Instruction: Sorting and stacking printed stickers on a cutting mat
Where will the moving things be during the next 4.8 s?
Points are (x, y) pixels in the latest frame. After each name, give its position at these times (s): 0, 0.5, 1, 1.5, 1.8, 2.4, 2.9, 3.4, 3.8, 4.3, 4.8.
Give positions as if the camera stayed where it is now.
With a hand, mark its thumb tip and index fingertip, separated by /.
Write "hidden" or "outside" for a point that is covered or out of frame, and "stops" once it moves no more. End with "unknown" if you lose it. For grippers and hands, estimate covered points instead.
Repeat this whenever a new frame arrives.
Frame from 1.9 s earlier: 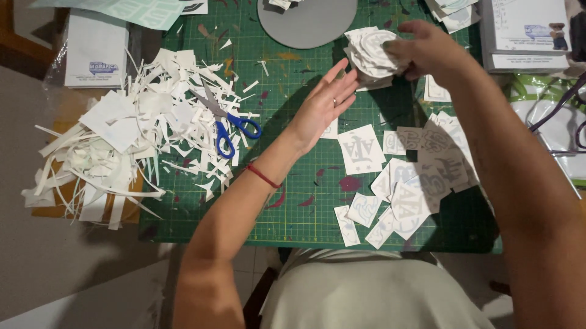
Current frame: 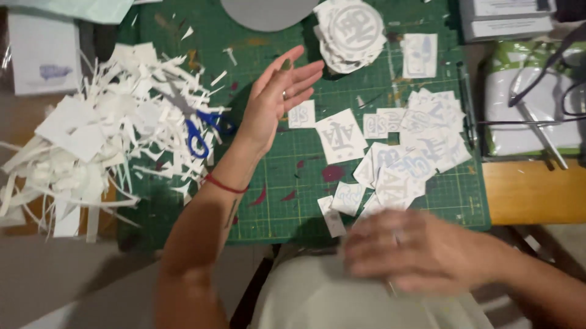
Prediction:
square ATA sticker: (342, 136) (344, 120) (339, 112) (340, 112) (339, 118) (343, 123) (341, 126) (334, 139) (338, 135) hidden hidden
narrow rectangular sticker: (331, 216) (331, 216) (317, 180) (311, 180) stops
small square sticker with blue print: (348, 197) (327, 163) (316, 150) (313, 153) (313, 153) (313, 153) (313, 153) (313, 153) (313, 153) (307, 156) (309, 160)
loose pile of printed stickers: (412, 155) (418, 145) (414, 147) (399, 166) stops
left hand: (291, 71)/(302, 47) (284, 67)/(299, 46) (283, 72)/(301, 52) (323, 135)/(327, 76) (321, 138)/(325, 82) (321, 142)/(325, 83) (319, 133)/(323, 82) (305, 109)/(314, 76) (309, 113)/(316, 75) (301, 104)/(310, 69) (298, 100)/(308, 68)
right hand: (392, 286)/(348, 272) (341, 207)/(317, 173) (324, 187)/(310, 162) (342, 130)/(347, 86) (345, 118)/(346, 96) (351, 106)/(342, 89) (348, 134)/(339, 109) (326, 127)/(327, 122) (332, 116)/(331, 109) (309, 146)/(308, 147) (309, 149)/(304, 151)

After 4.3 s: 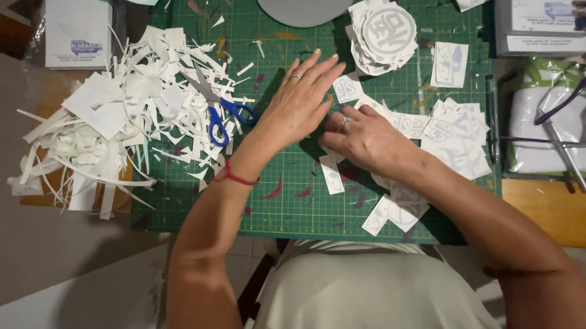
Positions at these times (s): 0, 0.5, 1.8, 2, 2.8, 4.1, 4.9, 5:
narrow rectangular sticker: (331, 174) (331, 174) (330, 110) (348, 80) (340, 83) stops
left hand: (328, 100)/(342, 66) (326, 96)/(342, 65) (329, 83)/(341, 61) (310, 58)/(349, 69) (332, 87)/(338, 81) (340, 84)/(348, 77) stops
right hand: (333, 143)/(331, 143) (331, 145)/(326, 147) (362, 108)/(361, 100) (376, 99)/(377, 88) (387, 94)/(388, 89) (364, 145)/(364, 92) (368, 146)/(367, 101) (365, 137)/(367, 99)

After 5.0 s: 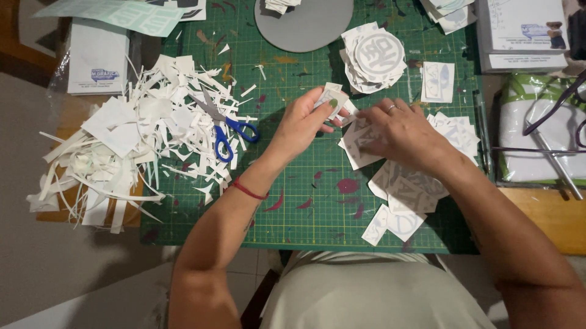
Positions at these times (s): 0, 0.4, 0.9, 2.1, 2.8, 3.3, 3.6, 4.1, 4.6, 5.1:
square ATA sticker: (361, 143) (362, 144) (372, 142) (351, 120) (348, 117) (348, 122) (349, 121) (348, 122) (349, 124) (354, 128)
left hand: (334, 103)/(344, 94) (332, 102)/(343, 93) (338, 99)/(340, 86) (346, 116)/(344, 87) (341, 110)/(339, 85) (343, 116)/(344, 87) (344, 116)/(348, 86) (340, 118)/(345, 87) (342, 119)/(348, 88) (348, 122)/(352, 91)
right hand: (361, 150)/(362, 115) (357, 121)/(363, 111) (376, 120)/(375, 110) (375, 106)/(377, 98) (375, 104)/(368, 110) (376, 108)/(371, 112) (376, 119)/(365, 118) (376, 124)/(365, 128) (375, 128)/(363, 129) (379, 120)/(371, 119)

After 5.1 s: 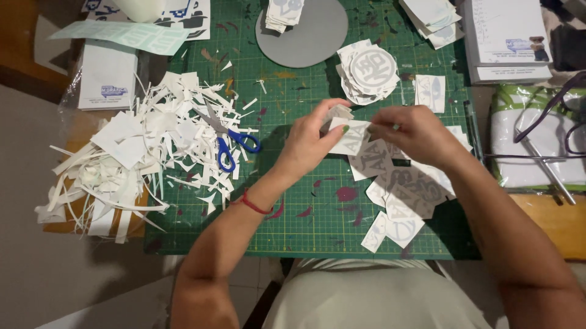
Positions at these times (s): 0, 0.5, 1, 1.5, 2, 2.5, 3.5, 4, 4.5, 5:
square ATA sticker: (350, 137) (362, 96) (335, 116) (342, 124) (336, 113) (336, 116) (317, 102) stops
square ATA sticker: (370, 162) (370, 162) (367, 158) (368, 158) (371, 125) (340, 119) hidden hidden hidden hidden
narrow rectangular sticker: (337, 112) (323, 104) hidden hidden hidden hidden hidden hidden hidden hidden
left hand: (345, 132)/(348, 103) (326, 101)/(337, 109) (327, 109)/(322, 76) (331, 121)/(334, 90) (325, 108)/(329, 95) (327, 106)/(330, 98) (307, 104)/(302, 80) stops
right hand: (375, 130)/(367, 129) (389, 106)/(384, 111) (383, 161)/(378, 129) (377, 169)/(385, 138) (394, 118)/(383, 106) (358, 130)/(361, 112) (340, 134)/(338, 119) (344, 143)/(344, 122) (364, 126)/(366, 123) (343, 132)/(349, 131)

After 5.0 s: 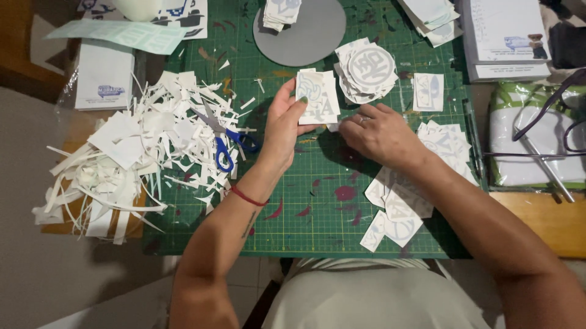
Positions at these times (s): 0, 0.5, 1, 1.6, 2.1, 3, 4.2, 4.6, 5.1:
square ATA sticker: (318, 98) (348, 129) (351, 125) (352, 127) (361, 138) (358, 134) (358, 136) (359, 138) (356, 133)
small lettered sticker: (335, 126) (349, 109) (345, 112) (346, 115) hidden hidden hidden hidden hidden
small lettered sticker: (391, 151) (391, 151) (391, 151) (386, 153) (364, 131) (359, 128) (356, 139) stops
left hand: (306, 100)/(300, 79) (345, 124)/(349, 108) (341, 125)/(347, 110) (342, 126)/(346, 110) (348, 128)/(356, 117) (347, 126)/(352, 115) (354, 131)/(355, 117) (354, 135)/(355, 121) (349, 131)/(351, 115)
right hand: (341, 131)/(348, 131) (350, 127)/(351, 126) (406, 136)/(403, 129) (393, 146)/(402, 144) (375, 135)/(377, 123) (370, 123)/(375, 122) (446, 126)/(446, 124) (429, 175)/(447, 143) (412, 197)/(439, 154)

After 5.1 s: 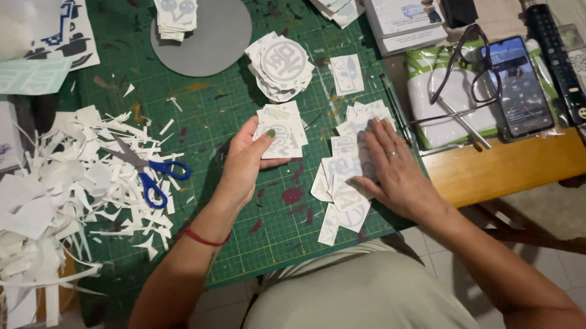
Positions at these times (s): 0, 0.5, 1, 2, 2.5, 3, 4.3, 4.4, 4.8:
square ATA sticker: (281, 133) (255, 118) (256, 121) hidden hidden hidden hidden hidden hidden
small lettered sticker: (278, 138) (253, 123) (254, 128) hidden hidden hidden hidden hidden hidden
narrow sticker with flower print: (330, 225) (330, 225) (330, 225) (330, 225) (330, 225) (330, 225) (310, 252) (310, 252) (314, 256)
square XV crown sticker: hidden hidden hidden (291, 138) (306, 148) (304, 146) (269, 118) stops
loose pile of printed stickers: (353, 166) (320, 173) (320, 180) (306, 189) stops
left hand: (272, 133)/(272, 114) (242, 119)/(241, 102) (244, 121)/(244, 104) (299, 150)/(298, 132) (291, 146)/(295, 126) (289, 144)/(295, 126) (250, 120)/(251, 103) stops
right hand: (351, 181)/(365, 133) (289, 214)/(271, 185) (350, 185)/(334, 150) (302, 146)/(284, 116) (318, 124)/(312, 110) (312, 118)/(317, 127) (304, 256)/(296, 237) (306, 256)/(293, 234) (324, 262)/(294, 246)

